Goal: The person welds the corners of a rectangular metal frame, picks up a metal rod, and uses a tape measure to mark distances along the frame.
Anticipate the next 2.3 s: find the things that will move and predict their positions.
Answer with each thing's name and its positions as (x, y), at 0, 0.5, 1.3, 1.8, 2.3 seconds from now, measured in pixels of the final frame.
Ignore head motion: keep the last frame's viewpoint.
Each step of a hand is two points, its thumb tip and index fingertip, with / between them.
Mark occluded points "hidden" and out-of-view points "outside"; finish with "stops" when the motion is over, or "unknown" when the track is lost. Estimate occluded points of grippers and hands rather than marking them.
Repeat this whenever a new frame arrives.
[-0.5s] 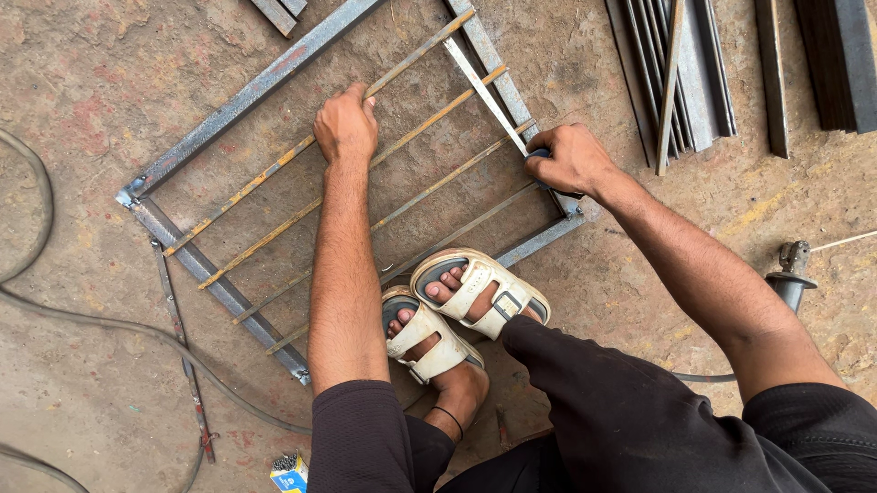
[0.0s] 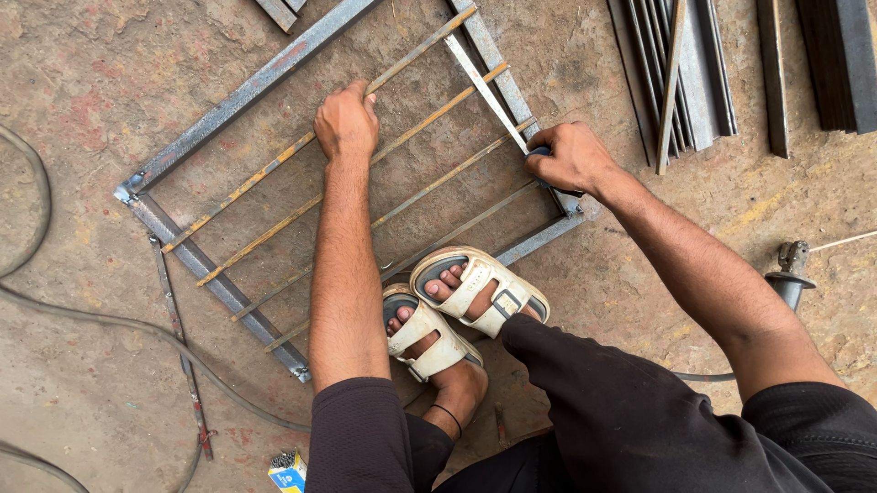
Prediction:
blue tape measure: (540, 151) (531, 154) (511, 118) (513, 113) (584, 123)
right hand: (537, 164)/(535, 149) (527, 166)/(525, 146) (503, 103)/(508, 101) (503, 104)/(508, 95) (571, 117)/(578, 97)

